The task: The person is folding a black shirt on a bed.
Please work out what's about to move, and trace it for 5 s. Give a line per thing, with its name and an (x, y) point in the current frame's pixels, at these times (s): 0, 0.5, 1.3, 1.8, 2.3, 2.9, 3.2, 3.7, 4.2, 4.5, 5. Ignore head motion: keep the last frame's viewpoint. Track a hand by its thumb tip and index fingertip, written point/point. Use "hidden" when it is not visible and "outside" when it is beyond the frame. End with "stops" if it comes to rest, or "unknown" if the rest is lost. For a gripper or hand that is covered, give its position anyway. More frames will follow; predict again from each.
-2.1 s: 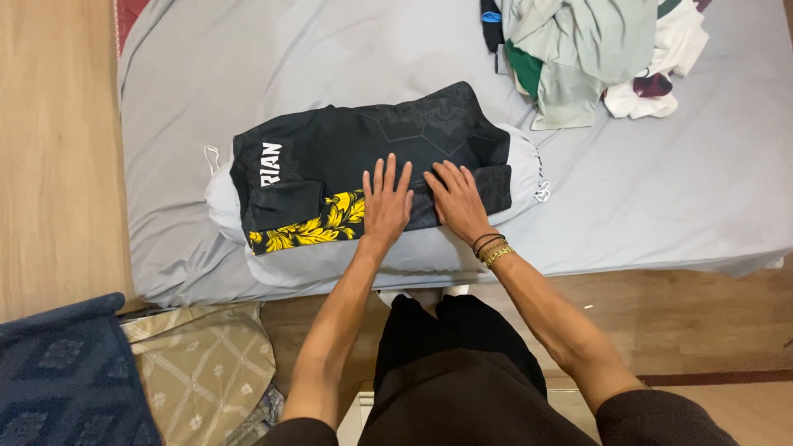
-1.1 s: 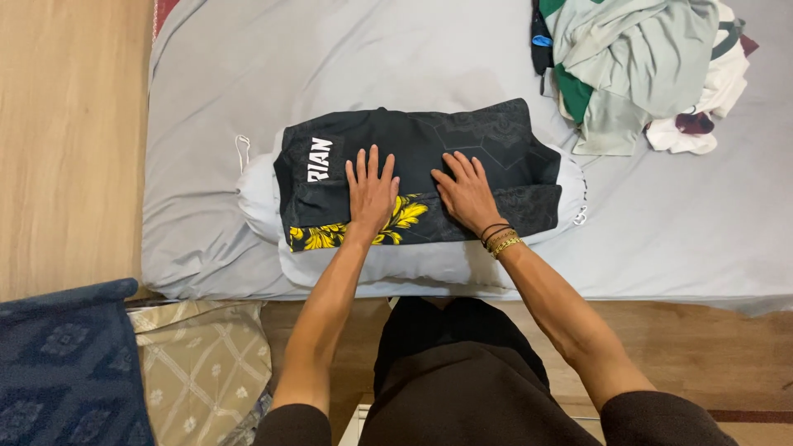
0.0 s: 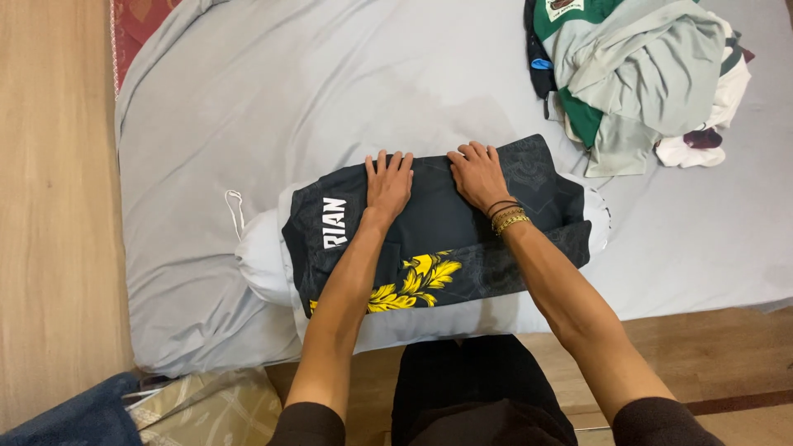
black shirt with yellow leaf print: (436, 228) (435, 235) (439, 234) (442, 242) (444, 241) (446, 242) (447, 240) (456, 255) (466, 261) stops
left hand: (411, 173)/(408, 154) (401, 174)/(404, 160) (405, 179)/(411, 171) (405, 194)/(408, 175) (389, 180)/(387, 170) (389, 184)/(383, 169) (403, 195)/(390, 183) (418, 217)/(416, 203) (411, 233)/(413, 231) (408, 243)/(413, 241) (416, 259)/(426, 237)
right hand: (452, 167)/(450, 153) (451, 169)/(443, 153) (462, 188)/(449, 172) (498, 177)/(490, 170) (515, 163)/(518, 165) (550, 158)/(545, 154) (554, 178)/(552, 168) (563, 208)/(563, 199) (580, 235)/(575, 224) (578, 243)/(571, 231) (524, 260)/(512, 242)

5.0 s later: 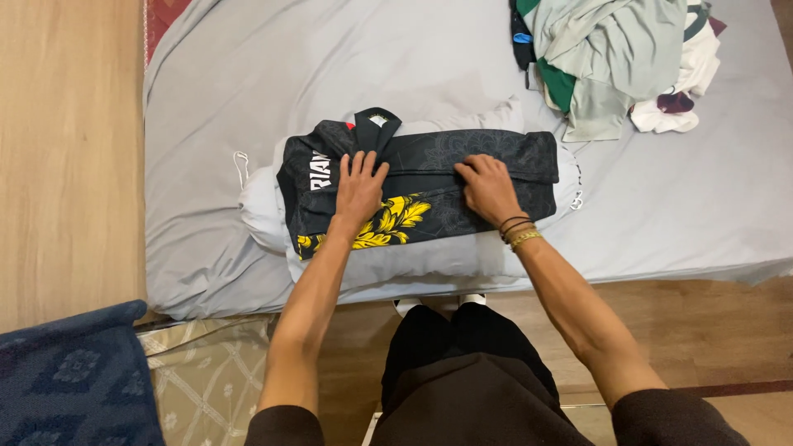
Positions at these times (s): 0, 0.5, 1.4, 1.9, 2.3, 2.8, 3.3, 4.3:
left hand: (377, 186)/(384, 164) (373, 183)/(376, 166) (332, 145)/(331, 130) (335, 133)/(331, 115) (321, 137)/(321, 123) (308, 168)/(308, 153) (312, 185)/(307, 165) (341, 156)/(345, 129)
right hand: (471, 184)/(459, 165) (428, 187)/(417, 168) (358, 158)/(366, 141) (368, 157)/(362, 136) (374, 153)/(367, 131) (367, 163)/(359, 144) (368, 180)/(364, 159) (370, 152)/(363, 136)

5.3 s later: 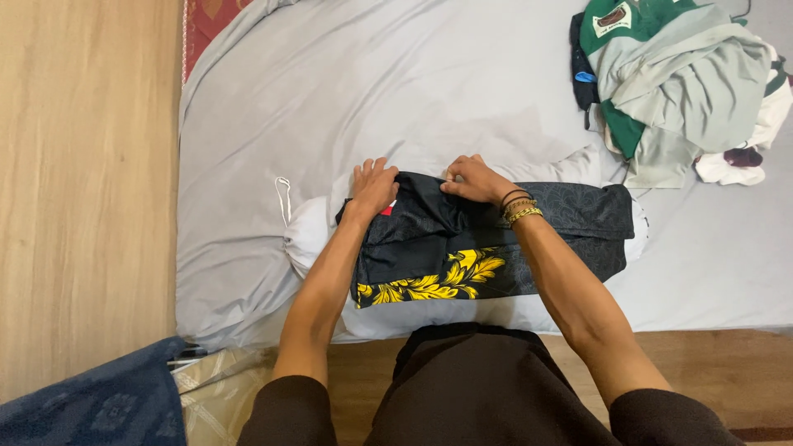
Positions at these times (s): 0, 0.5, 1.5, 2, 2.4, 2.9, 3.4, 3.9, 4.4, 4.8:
left hand: (396, 188)/(395, 178) (395, 169)/(388, 162) (375, 192)/(380, 179) (375, 237)/(380, 229) (388, 225)/(385, 216) (380, 201)/(377, 191) (376, 183)/(373, 178) (381, 244)/(383, 222) (380, 247)/(390, 216) (376, 247)/(391, 227)
right hand: (442, 192)/(453, 189) (457, 166)/(458, 158) (450, 191)/(436, 175) (445, 232)/(433, 224) (440, 220)/(429, 210) (441, 197)/(435, 180) (445, 172)/(443, 169) (441, 234)/(435, 231) (420, 259)/(409, 230) (425, 252)/(412, 233)

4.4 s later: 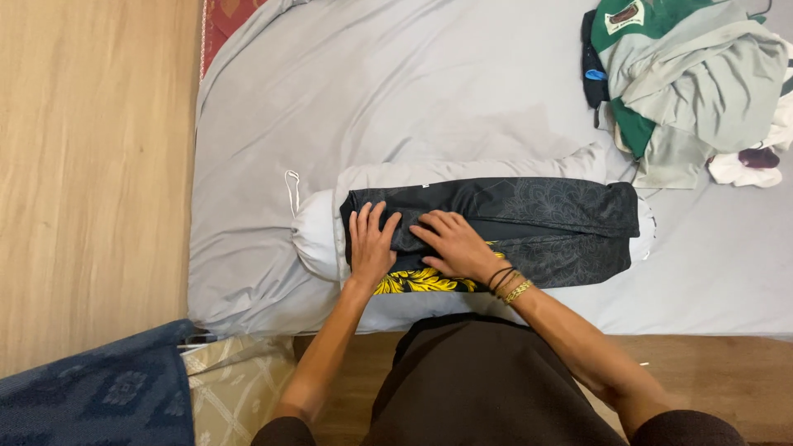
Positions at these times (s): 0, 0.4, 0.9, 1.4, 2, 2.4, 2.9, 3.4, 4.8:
black shirt with yellow leaf print: (488, 234) (487, 240) (490, 247) (490, 248) (494, 246) (493, 244) (496, 249) (495, 249) (491, 254)
left hand: (387, 247)/(397, 216) (382, 247)/(398, 228) (373, 253)/(385, 232) (374, 264)/(390, 243) (400, 288)/(412, 253) (396, 278)/(402, 249) (392, 265)/(391, 258) (387, 282)/(394, 273) (518, 274)/(522, 247)
right hand: (426, 259)/(415, 230) (431, 253)/(418, 233) (445, 254)/(429, 235) (440, 267)/(431, 254) (433, 277)/(425, 256) (456, 275)/(439, 256) (451, 262)/(452, 255) (443, 281)/(444, 270) (551, 264)/(558, 236)

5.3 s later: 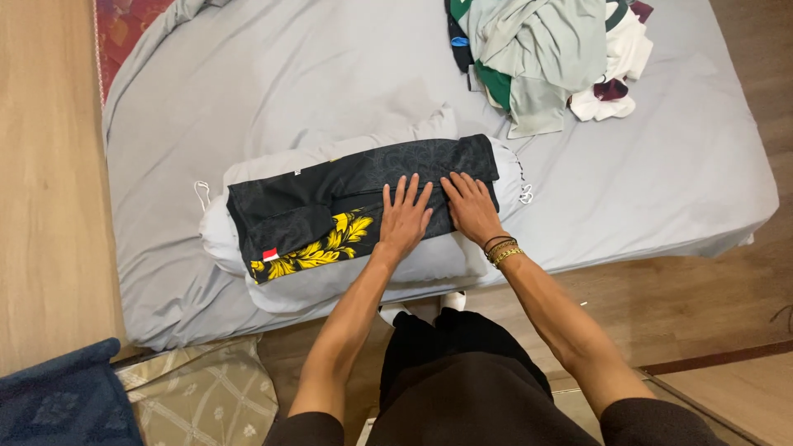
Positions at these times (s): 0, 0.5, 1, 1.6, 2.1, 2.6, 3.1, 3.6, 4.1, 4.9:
left hand: (430, 210)/(429, 183) (448, 192)/(451, 167) (439, 171)/(457, 149) (450, 167)/(452, 146) (411, 157)/(411, 147) (433, 172)/(438, 145) (453, 182)/(453, 154) (470, 185)/(470, 165) (486, 197)/(491, 176) (462, 146)/(452, 130)
right hand: (450, 204)/(442, 178) (487, 175)/(481, 159) (505, 148)/(501, 142) (481, 161)/(475, 153) (470, 140)/(468, 135) (475, 152)/(470, 134) (485, 160)/(483, 146) (505, 177)/(504, 173) (504, 177)/(502, 175) (487, 212)/(496, 218)

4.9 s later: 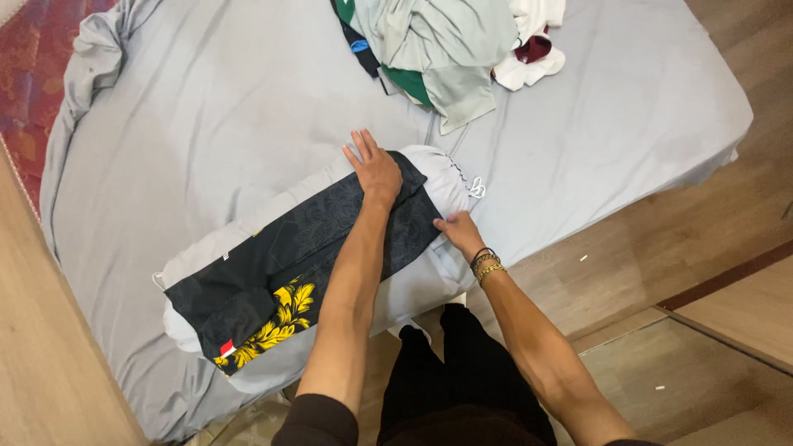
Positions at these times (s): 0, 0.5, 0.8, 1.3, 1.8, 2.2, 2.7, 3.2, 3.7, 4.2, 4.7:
black shirt with yellow leaf print: (307, 260) (317, 251) (302, 261) (286, 266) (290, 270) (284, 270) (284, 268) (287, 260) (285, 262) (291, 264) (296, 263)
left hand: (386, 161)/(372, 147) (392, 158)/(394, 147) (372, 165)/(381, 154) (341, 191)/(363, 155) (318, 196)/(330, 190) (343, 187)/(346, 175) (368, 170)/(367, 159) (356, 156)/(355, 153) (372, 179)/(378, 157) (383, 198)/(383, 179) (375, 188)/(379, 179)
right hand: (436, 220)/(447, 221) (441, 218)/(443, 212) (420, 242)/(415, 220) (398, 259)/(384, 232) (383, 274)/(369, 252) (361, 253)/(358, 230) (367, 221)/(368, 200) (367, 233)/(363, 207) (370, 231)/(370, 202) (384, 241)/(385, 215) (398, 239)/(406, 212)

